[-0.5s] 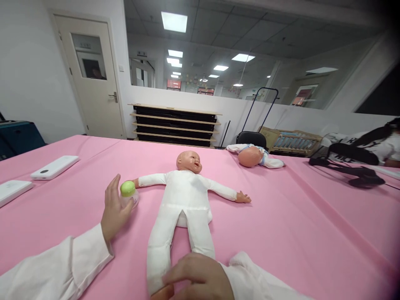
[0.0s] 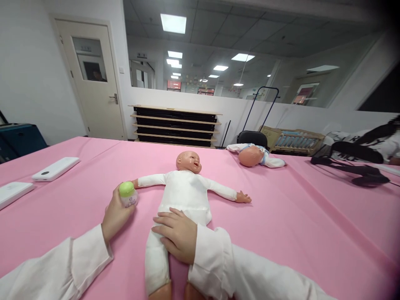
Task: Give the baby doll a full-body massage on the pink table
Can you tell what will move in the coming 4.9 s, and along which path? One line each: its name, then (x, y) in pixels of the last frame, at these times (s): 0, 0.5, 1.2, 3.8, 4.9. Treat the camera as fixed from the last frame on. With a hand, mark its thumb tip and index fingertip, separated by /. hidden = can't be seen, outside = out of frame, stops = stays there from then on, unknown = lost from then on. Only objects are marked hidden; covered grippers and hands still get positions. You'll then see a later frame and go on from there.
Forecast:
right hand: (162, 237)/(151, 229) (164, 239)/(152, 232) outside/(181, 281) (215, 165)/(223, 160) (213, 175)/(228, 167)

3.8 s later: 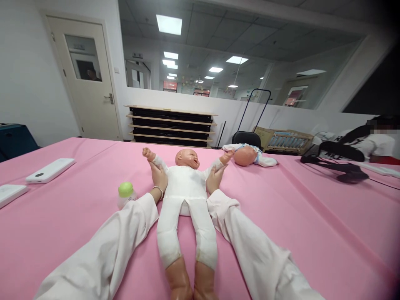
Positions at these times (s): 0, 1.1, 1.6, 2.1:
left hand: (160, 164)/(149, 158) (167, 167)/(154, 156) (163, 183)/(161, 174) (167, 174)/(162, 167)
right hand: (212, 165)/(219, 160) (210, 174)/(224, 167) unknown

